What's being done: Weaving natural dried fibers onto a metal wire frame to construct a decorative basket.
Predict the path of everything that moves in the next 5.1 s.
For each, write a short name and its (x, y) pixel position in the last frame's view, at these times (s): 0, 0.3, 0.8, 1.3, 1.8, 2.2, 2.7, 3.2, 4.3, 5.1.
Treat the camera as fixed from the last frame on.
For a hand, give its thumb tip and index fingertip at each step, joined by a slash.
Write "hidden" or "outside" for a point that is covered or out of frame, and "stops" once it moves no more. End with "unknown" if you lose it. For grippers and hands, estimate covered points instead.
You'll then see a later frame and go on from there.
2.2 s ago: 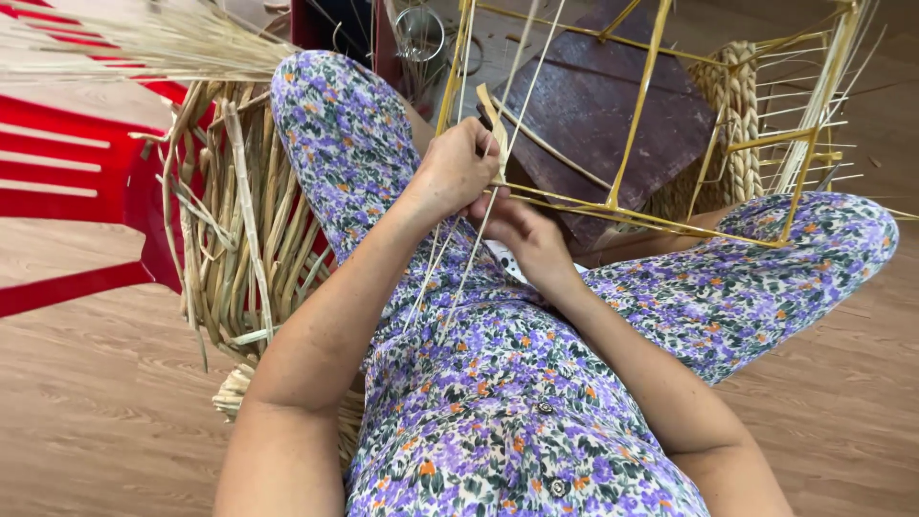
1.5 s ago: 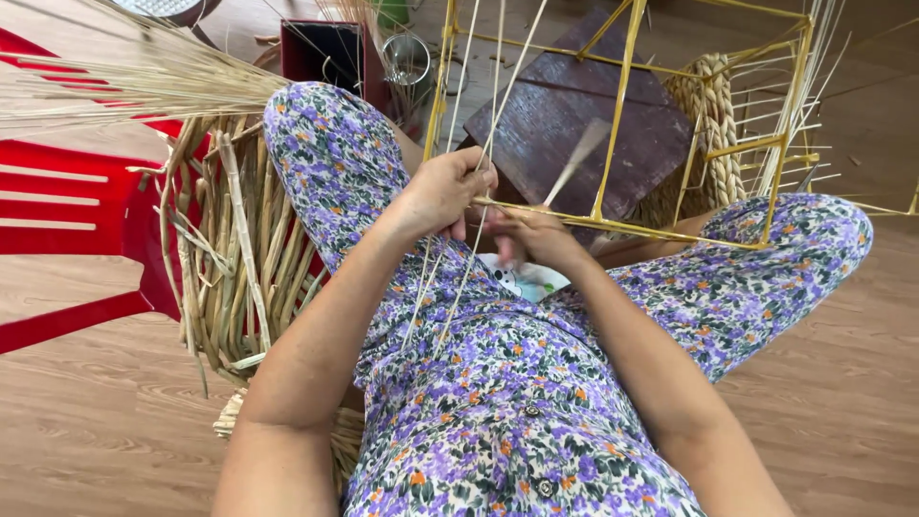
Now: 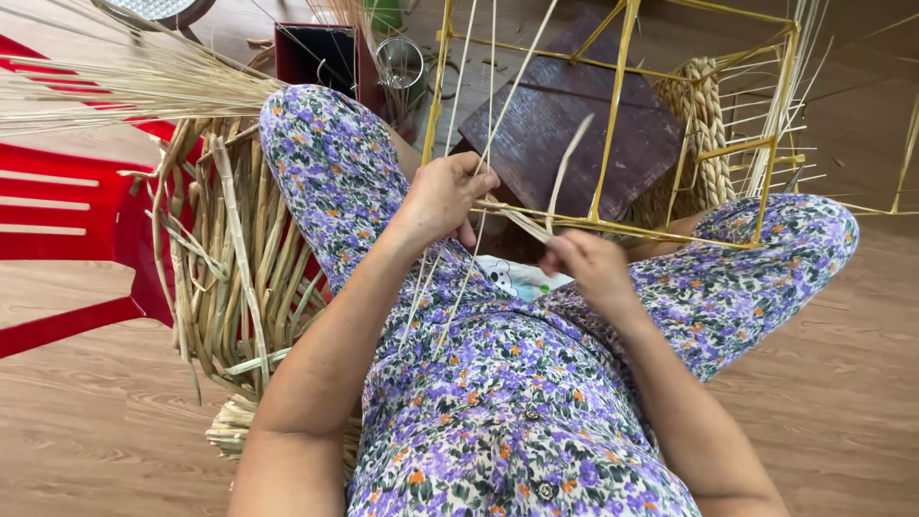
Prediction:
yellow wire basket frame: (617, 101) (618, 101) (620, 111) (615, 98) (610, 102) (602, 102) (599, 95) (605, 102) (590, 120) (614, 112)
flat dried fiber strip: (557, 201) (621, 189) (604, 79) (551, 73) (567, 48) (562, 55) (564, 54) (571, 56) (558, 59) (553, 107)
thin pale reed stick: hidden hidden hidden hidden hidden hidden hidden (105, 97) (662, 198) (603, 161)
left hand: (490, 177)/(492, 186) (484, 178)/(487, 165) (499, 195)/(496, 197) (505, 184)/(501, 199) (372, 157)/(372, 138) (90, 159)/(87, 151) (98, 111)/(88, 105) (151, 117)/(140, 94) (588, 248)/(613, 225) (505, 188)/(491, 169)
right hand: (554, 237)/(546, 251) (657, 188)/(637, 217) (655, 52)/(618, 60) (543, 158)/(534, 166) (513, 174)/(521, 188) (523, 165)/(522, 182) (534, 168)/(529, 164) (536, 171)/(530, 165) (853, 212)/(826, 147) (734, 42)/(712, 50)

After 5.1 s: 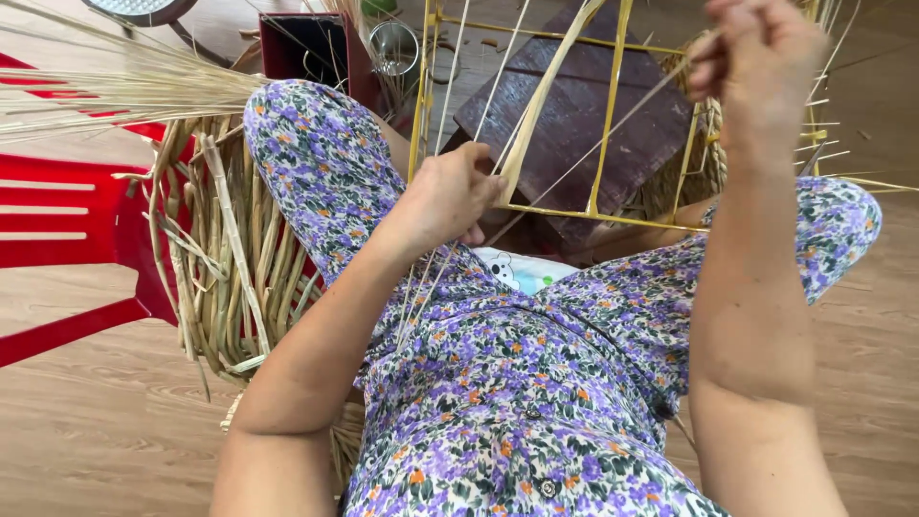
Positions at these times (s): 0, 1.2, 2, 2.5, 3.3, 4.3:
flat dried fiber strip: (546, 83) (516, 87) (526, 88) (496, 104) (565, 81) (608, 43)
thin pale reed stick: (603, 139) (520, 144) (509, 171) (510, 154) (505, 138) (508, 144)
left hand: (499, 173)/(485, 153) (498, 163)/(490, 161) (493, 168)/(491, 163) (510, 168)/(509, 183) (515, 177)/(505, 181) (530, 191)/(510, 181)
right hand: (744, 1)/(721, 12) (492, 231)/(483, 245) (507, 203)/(495, 180) (509, 189)/(498, 188) (549, 204)/(531, 199) (674, 57)/(622, 73)

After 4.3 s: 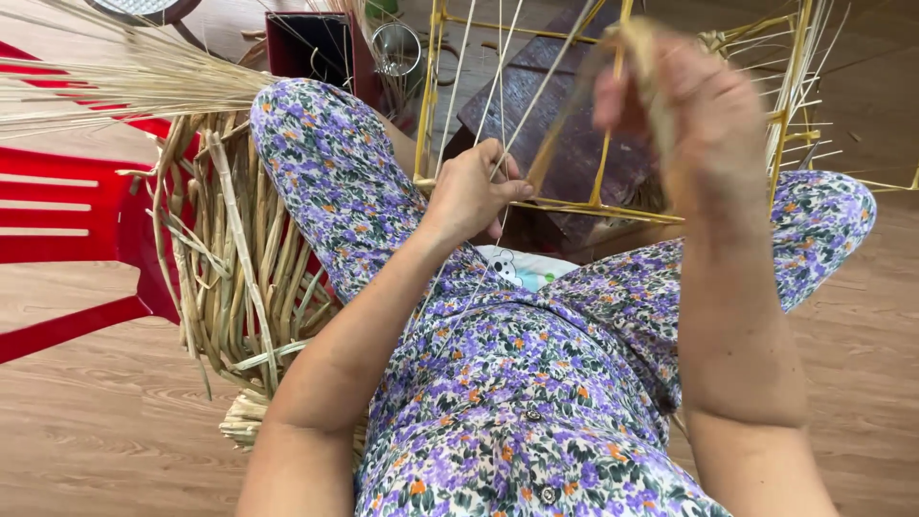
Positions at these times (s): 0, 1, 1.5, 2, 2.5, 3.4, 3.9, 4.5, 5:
yellow wire basket frame: (610, 86) (607, 73) (604, 84) (596, 86) (579, 93) (614, 90) (611, 82) (612, 93) (611, 89)
flat dried fiber strip: (610, 43) (612, 46) (613, 51) (598, 67) (601, 52) (595, 88) (568, 85) stops
thin pale reed stick: (510, 144) (553, 79) (564, 70) (551, 87) (548, 68) (548, 114) (495, 121) stops
thin pale reed stick: hidden hidden (78, 84) outside (695, 213) (676, 139) (628, 118) (551, 151) (537, 166)
left hand: (532, 191)/(512, 181) (238, 139)/(225, 130) (166, 82)/(153, 70) (127, 141)/(121, 132) (590, 250)/(629, 211) (537, 183)/(527, 159) (531, 169)/(525, 179) (533, 169)/(527, 173) (530, 164)/(523, 166)
right hand: (676, 57)/(624, 73) (548, 154)/(577, 92) (549, 156)/(574, 102) (553, 163)/(586, 99) (835, 222)/(776, 221) (911, 20)/(886, 21) unknown

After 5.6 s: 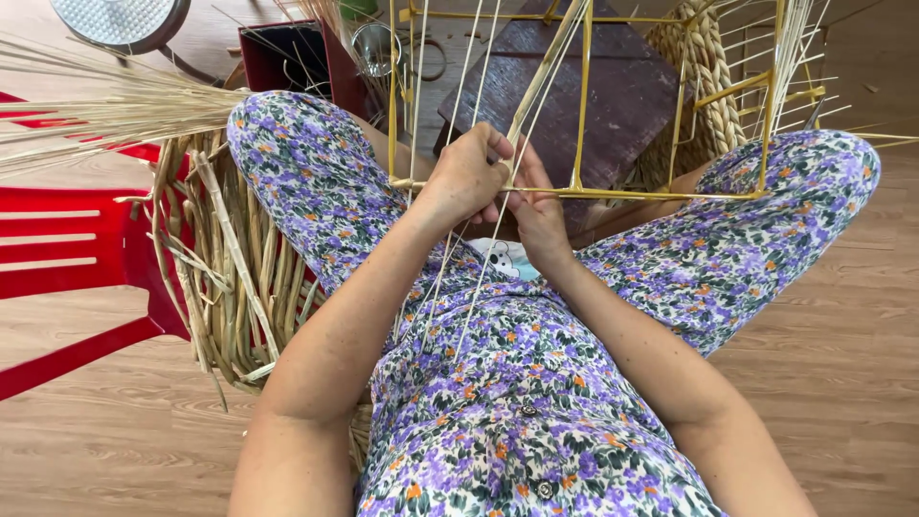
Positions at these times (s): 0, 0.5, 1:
flat dried fiber strip: (546, 72) (540, 74) (524, 201)
thin pale reed stick: (517, 165) (517, 165) (512, 123)
left hand: (506, 167)/(500, 155) (507, 163)/(511, 166) (509, 160)/(511, 176)
right hand: (505, 187)/(518, 139) (505, 178)/(522, 140) (545, 210)/(533, 223)

